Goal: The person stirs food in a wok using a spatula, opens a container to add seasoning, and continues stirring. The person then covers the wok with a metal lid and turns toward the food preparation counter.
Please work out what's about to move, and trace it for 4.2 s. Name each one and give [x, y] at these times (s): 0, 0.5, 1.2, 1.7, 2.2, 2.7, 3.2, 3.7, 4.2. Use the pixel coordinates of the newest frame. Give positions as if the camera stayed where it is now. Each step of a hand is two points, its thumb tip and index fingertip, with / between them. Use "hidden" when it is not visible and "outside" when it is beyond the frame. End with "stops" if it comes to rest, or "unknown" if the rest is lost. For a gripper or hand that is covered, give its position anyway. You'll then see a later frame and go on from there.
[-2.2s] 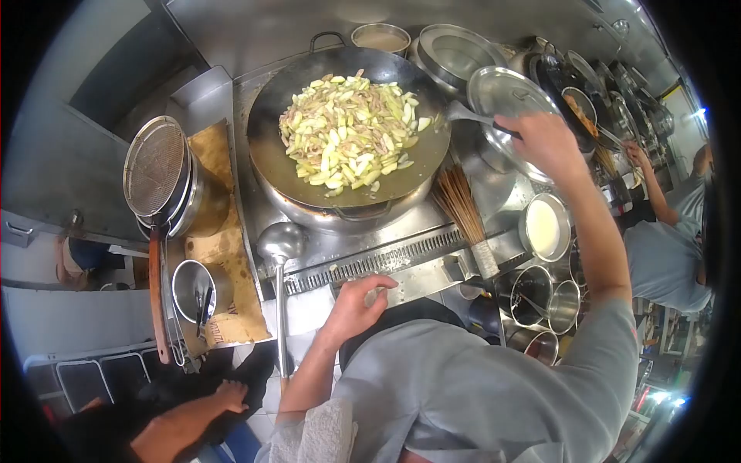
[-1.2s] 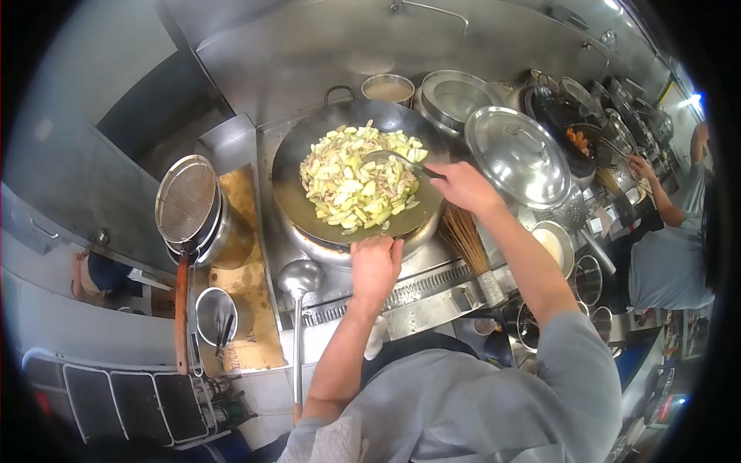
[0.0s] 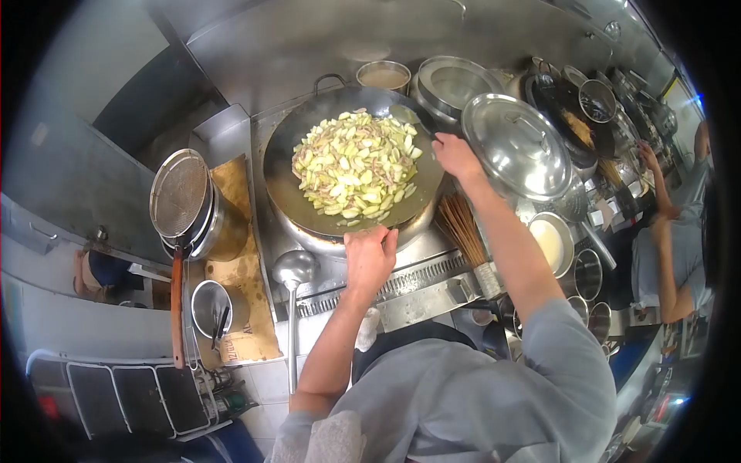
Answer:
metal spatula spoon with black handle: [424, 130] [408, 136] [419, 154] [424, 174] [424, 172] [437, 172] stops
large black wok of vegetables and meat: [354, 161] [349, 160] [363, 159] [370, 161] [360, 164] [360, 166] [357, 165] stops
left hand: [394, 234]/[388, 242] [392, 233]/[386, 241] [395, 232]/[387, 244] [388, 231]/[382, 237] [395, 234]/[389, 240] [391, 235]/[377, 237] [525, 395]/[531, 384] outside [482, 462]/outside
right hand: [433, 141]/[436, 134] [406, 139]/[409, 140] [438, 176]/[434, 155] [459, 211]/[457, 190] [450, 199]/[443, 181] [474, 378]/[485, 354] outside outside outside

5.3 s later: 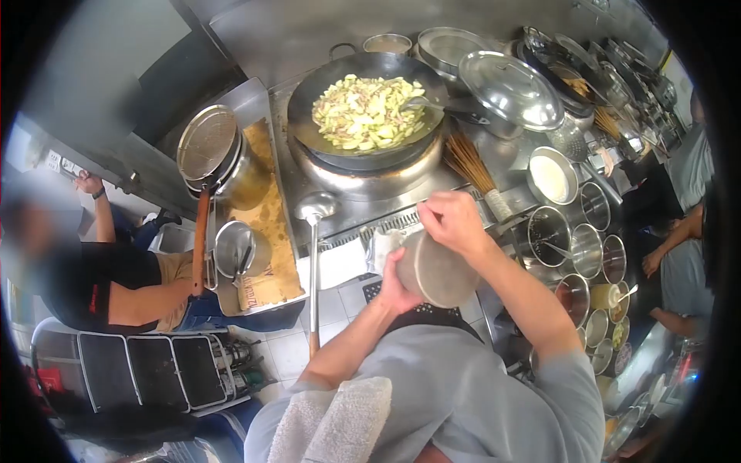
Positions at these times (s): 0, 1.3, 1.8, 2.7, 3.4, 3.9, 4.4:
round plastic seasoning container: [438, 270] [383, 222] [371, 208] [360, 194] [355, 188] [351, 185] [344, 182]
translucent round plastic lid: [446, 269] [385, 216] [370, 201] [360, 188] [354, 184] [350, 181] [344, 179]
left hand: [400, 247]/[436, 243] [336, 221]/[369, 200] [329, 212]/[356, 189] [320, 203]/[342, 176] [311, 210]/[331, 175] [307, 209]/[332, 176] [309, 210]/[323, 175]
right hand: [423, 208]/[434, 218] [377, 177]/[400, 185] [377, 163]/[394, 175] [386, 153]/[402, 164] [387, 176]/[395, 185] [382, 172]/[389, 180] [373, 181]/[379, 183]

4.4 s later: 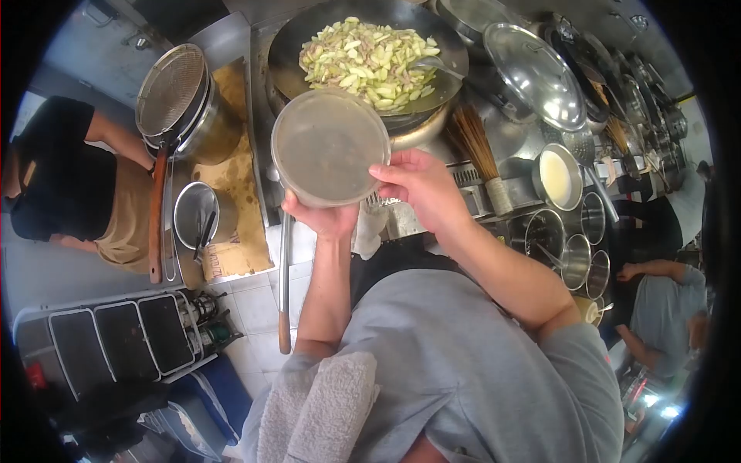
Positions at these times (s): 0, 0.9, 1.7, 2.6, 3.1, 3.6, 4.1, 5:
metal spatula spoon with black handle: [456, 74] [456, 74] [450, 72] [479, 58] [345, 138] [350, 153] [355, 148] [354, 155]
round plastic seasoning container: [331, 152] [300, 186] [307, 230] [279, 178] [290, 175] stops
translucent round plastic lid: [331, 147] [398, 98] [258, 112] stops
left hand: [285, 193]/[305, 143] [267, 201]/[302, 162] [261, 222]/[290, 193] [235, 218]/[255, 173] [251, 216]/[260, 173] stops
right hand: [373, 166]/[378, 164] [442, 133]/[452, 130] [460, 89]/[465, 76] [494, 75]/[478, 69] [386, 135]/[360, 124] [376, 142]/[351, 137] [384, 139]/[359, 135] [383, 147]/[358, 142]

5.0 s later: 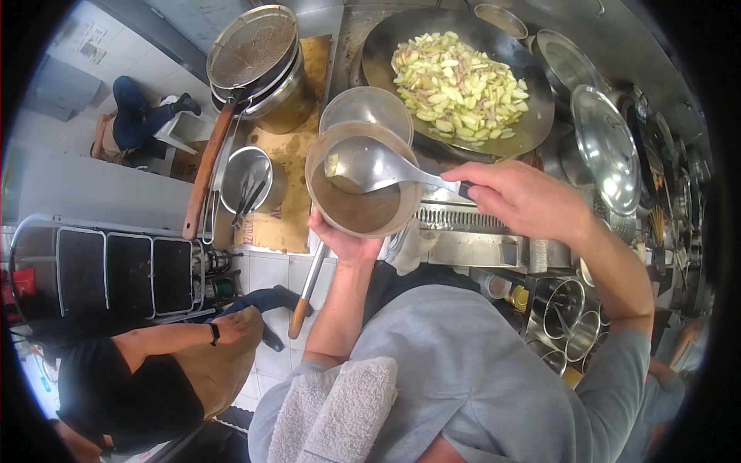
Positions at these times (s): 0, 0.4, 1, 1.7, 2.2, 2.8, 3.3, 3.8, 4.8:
metal spatula spoon with black handle: [428, 178] [471, 116] [517, 74] [515, 74] [510, 103] stops
round plastic seasoning container: [362, 179] [355, 178] [347, 185] [344, 194] [342, 209] [428, 250] [511, 332] [495, 409] outside
translucent round plastic lid: [366, 116] [366, 116] [366, 116] [366, 116] [366, 116] [506, 225] [543, 380] outside outside
left hand: [315, 207]/[338, 170] [309, 208]/[335, 167] [303, 221]/[326, 177] [296, 222]/[323, 181] [294, 231]/[323, 194] [395, 226]/[437, 224] [495, 302]/[524, 316] [500, 399]/[513, 398] outside
right hand: [474, 195]/[450, 180] [525, 133]/[499, 122] [539, 95]/[535, 81] [534, 90]/[530, 74] [542, 134]/[525, 110] [519, 228]/[532, 203] [557, 352]/[559, 336] [510, 445]/[528, 445] outside

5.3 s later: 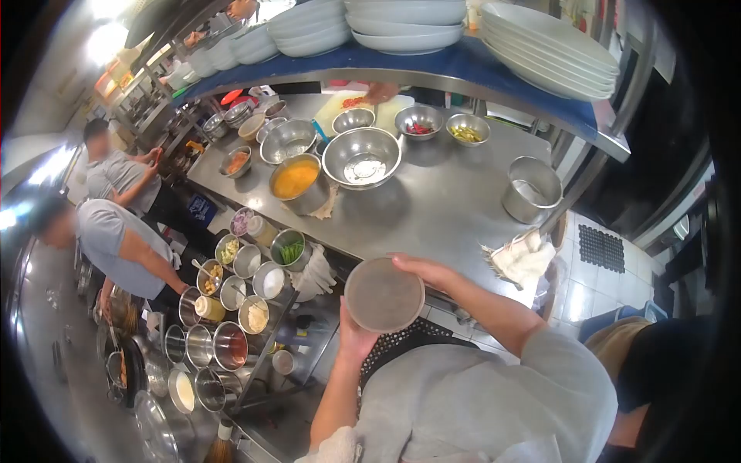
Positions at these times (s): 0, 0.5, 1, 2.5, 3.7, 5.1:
round plastic seasoning container: [383, 297] [387, 308] [328, 267] [171, 154] [160, 150] hidden
translucent round plastic lid: [384, 294] [394, 303] [329, 262] [156, 147] [144, 155] hidden
left hand: [349, 296]/[374, 283] [373, 315]/[366, 281] [310, 277]/[314, 264] [291, 412]/[292, 422] [368, 438]/[360, 459] outside
right hand: [392, 260]/[386, 255] [384, 275]/[381, 247] [338, 283]/[364, 243] [166, 147]/[196, 140] [161, 134]/[160, 137] outside

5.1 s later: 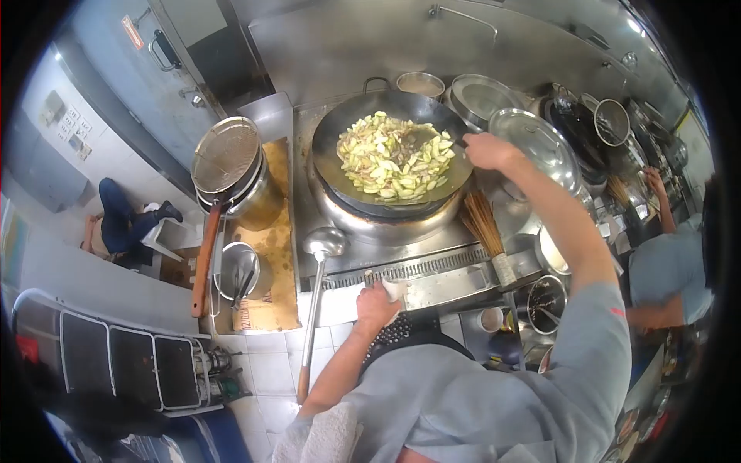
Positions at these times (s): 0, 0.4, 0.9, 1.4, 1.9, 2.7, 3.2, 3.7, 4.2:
metal spatula spoon with black handle: [449, 139] [433, 136] [456, 129] [432, 158] [435, 143] [410, 139] [447, 117] [448, 145] [432, 144]
small white cloth: [393, 294] [385, 247] [394, 211] [392, 213] [384, 258] [379, 292] stops
left hand: [399, 303]/[380, 288] [375, 232]/[392, 230] [395, 196]/[403, 200] [397, 205]/[403, 205] [391, 248]/[392, 249] [390, 298]/[369, 290] [390, 296]/[369, 285] [381, 297]/[364, 287] [386, 300]/[361, 282]
right hand: [471, 150]/[469, 146] [437, 137]/[439, 145] [493, 144]/[480, 130] [452, 167]/[444, 158] [434, 137]/[429, 141] [417, 138]/[415, 134] [483, 123]/[464, 112] [470, 152]/[458, 141] [435, 145]/[434, 150]

